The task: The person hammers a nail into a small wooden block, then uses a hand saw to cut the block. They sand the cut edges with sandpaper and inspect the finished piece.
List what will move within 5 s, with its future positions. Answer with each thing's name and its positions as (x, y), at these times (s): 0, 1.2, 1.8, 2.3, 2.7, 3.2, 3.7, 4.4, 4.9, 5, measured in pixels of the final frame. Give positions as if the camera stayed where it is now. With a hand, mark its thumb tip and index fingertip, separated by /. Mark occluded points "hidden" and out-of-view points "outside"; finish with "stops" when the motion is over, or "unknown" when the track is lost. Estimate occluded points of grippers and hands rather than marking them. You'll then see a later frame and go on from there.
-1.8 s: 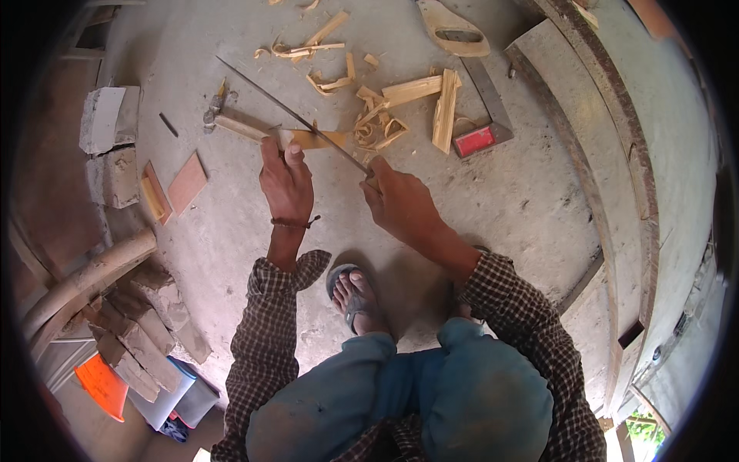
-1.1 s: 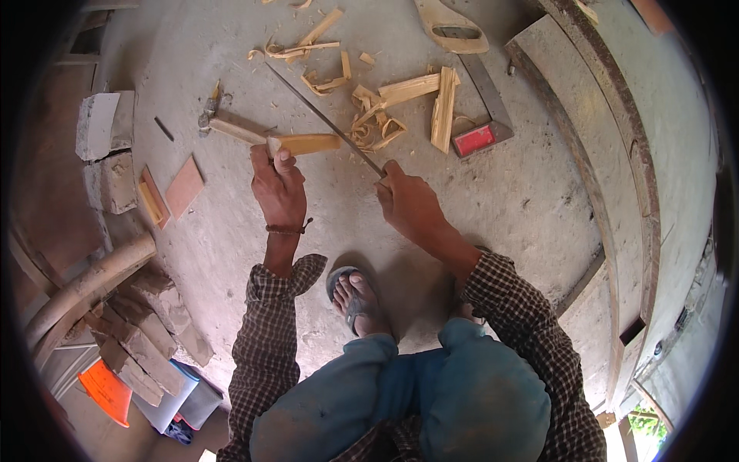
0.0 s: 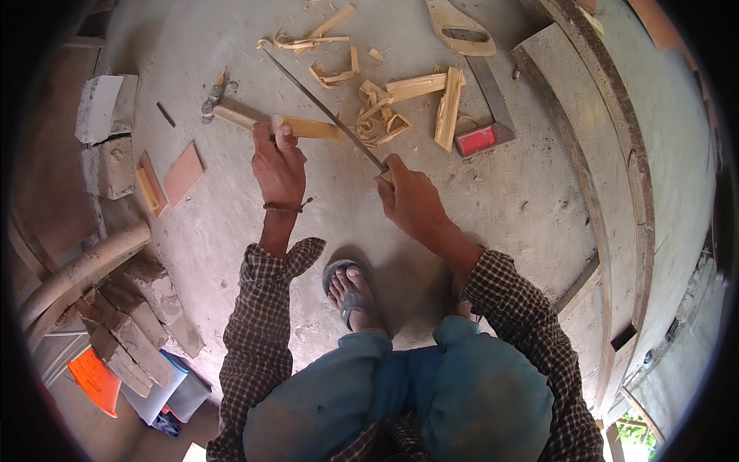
long curved knife with wooden handle: (342, 125) (337, 125) (315, 114) (320, 108) (321, 111) (336, 123) (357, 84) (220, 117) stops
carved pale wooden block: (309, 128) (295, 127) (294, 122) (292, 131) (292, 126) (299, 125) (294, 176) (275, 221) (283, 143) (291, 128)
left hand: (286, 120)/(278, 126) (253, 115)/(268, 125) (253, 112)/(266, 122) (246, 125)/(265, 130) (249, 123)/(263, 127) (259, 126)/(268, 130) (291, 239)/(265, 200) (266, 217)/(281, 214) (202, 178)/(190, 166) (198, 182)/(179, 163)
right hand: (378, 181)/(389, 170) (376, 181)/(386, 168) (373, 181)/(385, 166) (376, 179)/(388, 167) (375, 179)/(387, 164) (384, 178)/(393, 163) (382, 142)/(393, 105) (279, 229)/(284, 220) (285, 166)/(279, 125) (293, 157)/(287, 109)

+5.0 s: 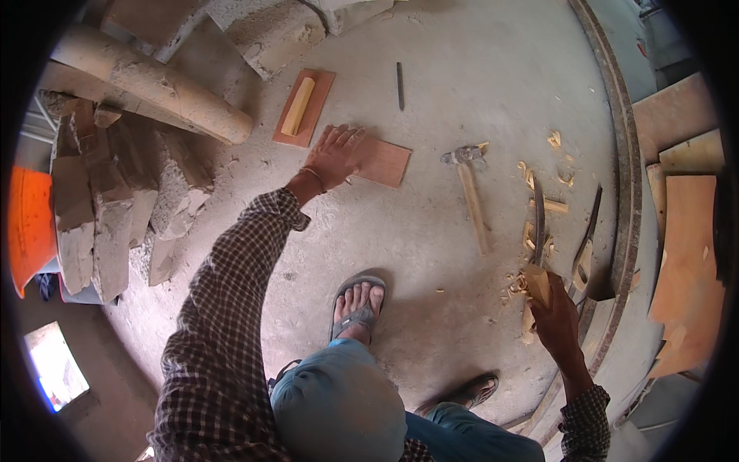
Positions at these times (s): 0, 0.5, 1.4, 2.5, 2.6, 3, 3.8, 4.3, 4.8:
carved pale wooden block: (538, 285) (524, 189) (520, 226) (507, 238) (514, 228) (513, 213) (528, 219) (477, 290) (472, 224)
plain reddish plywood rectangle: (369, 157) (402, 169) (474, 161) (446, 187) (447, 195) (456, 212) (470, 221) (453, 230) (463, 200)
left hand: (354, 166)/(358, 131) (375, 178)/(386, 165) (430, 236)/(444, 238) (407, 156)/(411, 176) (411, 163)/(411, 182) (427, 184)/(420, 200) (422, 189)/(427, 203) (422, 207)/(441, 205) (444, 234)/(448, 200)
right hand: (525, 299)/(542, 271) (487, 206)/(494, 191) (488, 219)/(505, 220) (477, 237)/(491, 232) (481, 228)/(494, 224) (473, 216)/(493, 211) (486, 218)/(506, 218) (480, 259)/(490, 261) (467, 219)/(484, 199)

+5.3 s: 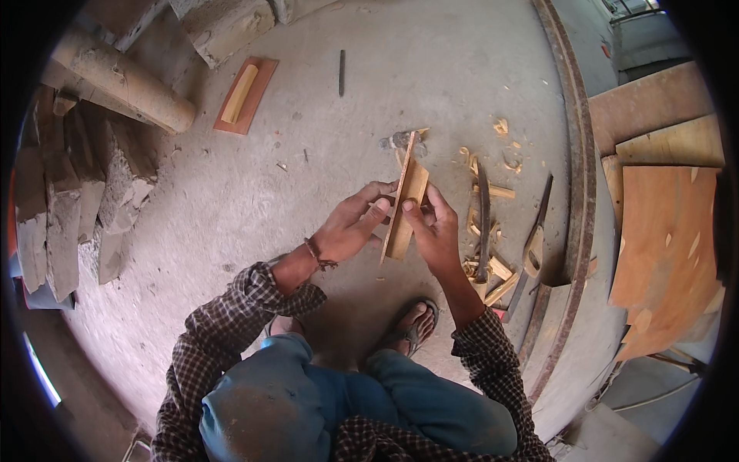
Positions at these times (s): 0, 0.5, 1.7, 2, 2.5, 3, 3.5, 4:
carved pale wooden block: (406, 209) (396, 209) (376, 208) (375, 204) (366, 212) hidden hidden hidden
plain reddish plywood rectangle: (398, 196) (383, 207) (369, 199) (371, 197) (366, 199) (353, 192) (351, 202) (359, 200)
left hand: (387, 202)/(395, 190) (380, 205)/(380, 191) (360, 199)/(368, 194) (361, 197)/(369, 193) (370, 210)/(368, 194) (338, 214)/(336, 186) (323, 202)/(344, 195) (348, 203)/(355, 193)
right hand: (404, 200)/(407, 184) (391, 209)/(396, 189) (375, 230)/(388, 204) (376, 227)/(388, 200) (373, 232)/(407, 192) (396, 227)/(389, 211) (383, 247)/(373, 234) (380, 246)/(376, 234)

